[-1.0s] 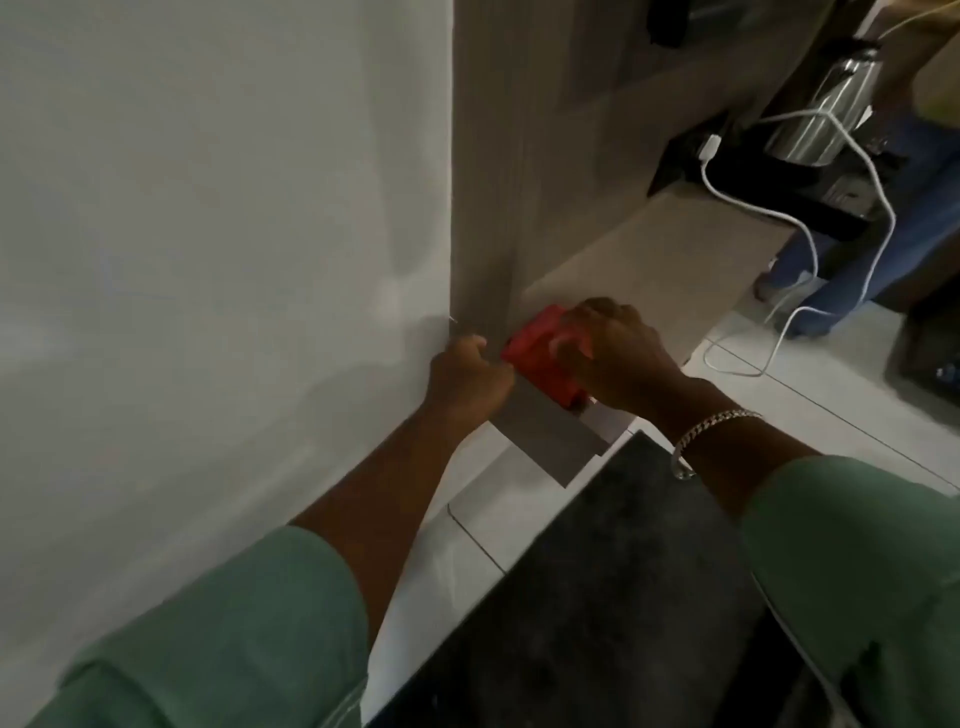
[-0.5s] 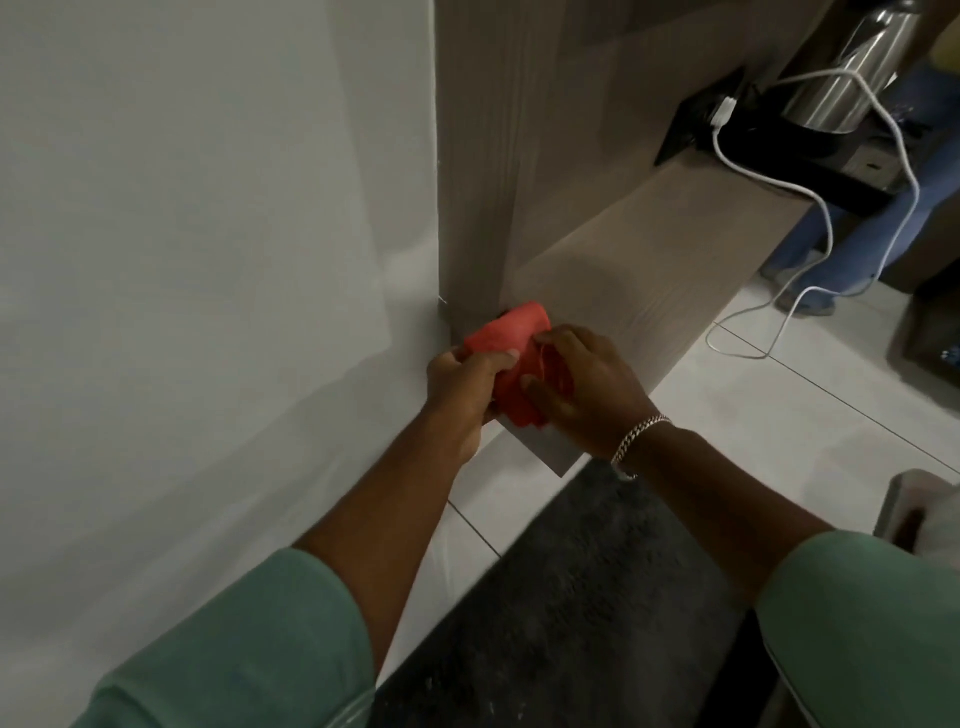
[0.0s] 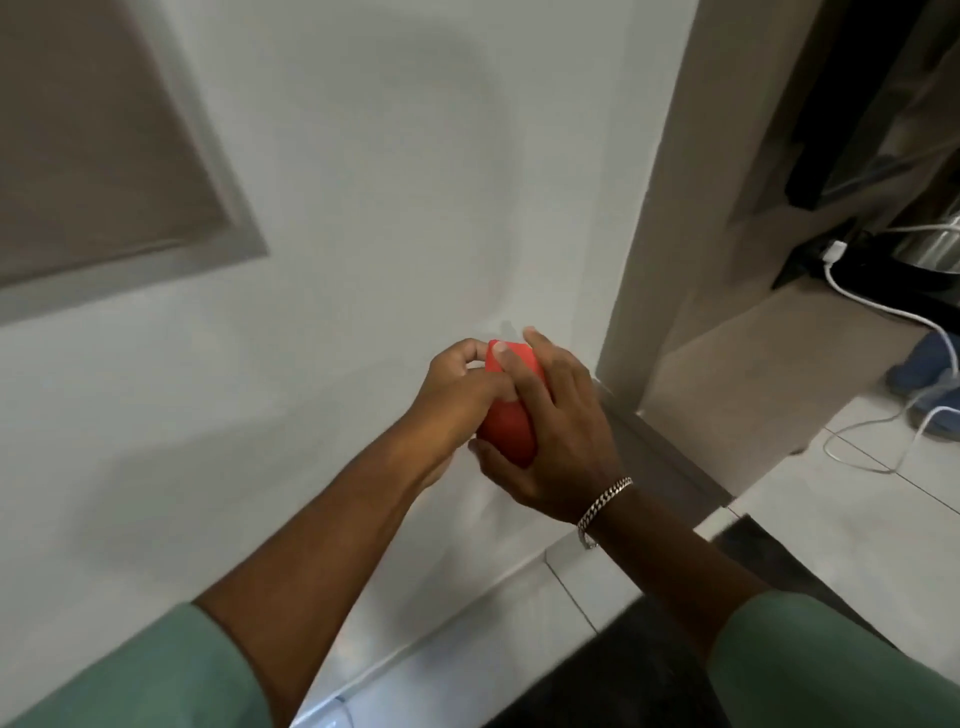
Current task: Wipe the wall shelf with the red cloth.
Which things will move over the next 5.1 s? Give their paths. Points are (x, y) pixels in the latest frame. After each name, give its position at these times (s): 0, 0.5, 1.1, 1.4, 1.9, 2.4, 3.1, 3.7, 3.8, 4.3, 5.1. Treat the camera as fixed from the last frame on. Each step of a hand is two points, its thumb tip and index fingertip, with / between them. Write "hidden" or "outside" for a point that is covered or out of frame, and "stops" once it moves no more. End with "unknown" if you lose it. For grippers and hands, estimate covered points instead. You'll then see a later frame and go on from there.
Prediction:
red cloth: (511, 402) outside outside outside hidden outside outside outside outside outside hidden

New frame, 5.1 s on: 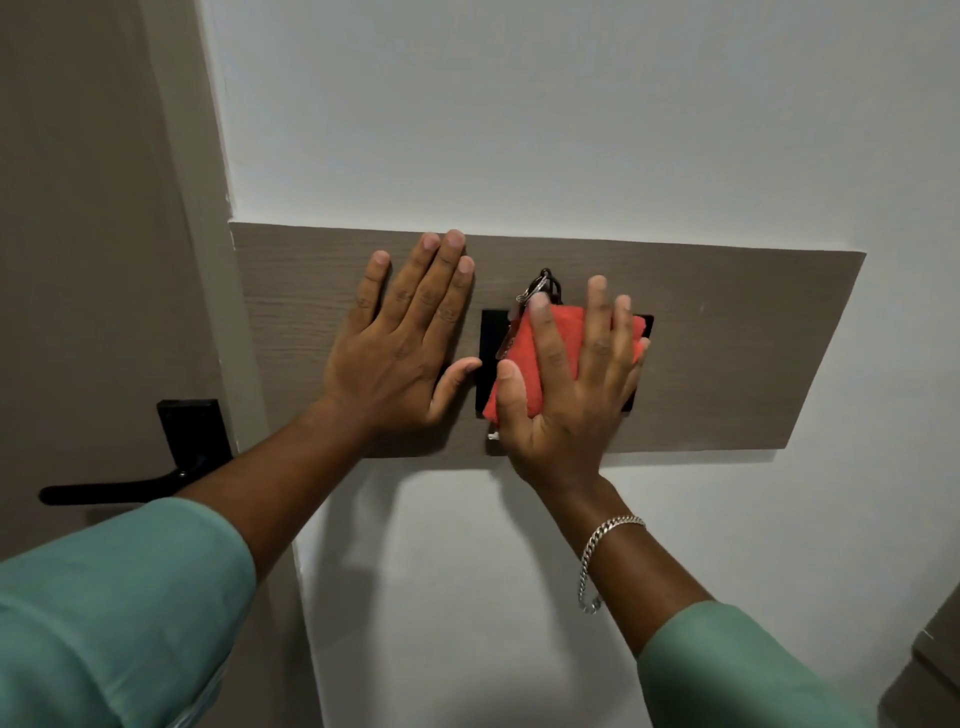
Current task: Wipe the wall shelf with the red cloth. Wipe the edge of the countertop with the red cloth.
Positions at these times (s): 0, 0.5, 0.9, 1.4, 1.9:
red cloth: (555, 360) (564, 375) (591, 374) (901, 456) outside
left hand: (476, 345)/(458, 251) (465, 339)/(458, 251) (582, 371)/(559, 340) (900, 453)/(905, 432) outside
right hand: (506, 364)/(537, 301) (518, 397)/(551, 323) (573, 392)/(611, 300) (902, 480)/(941, 428) outside

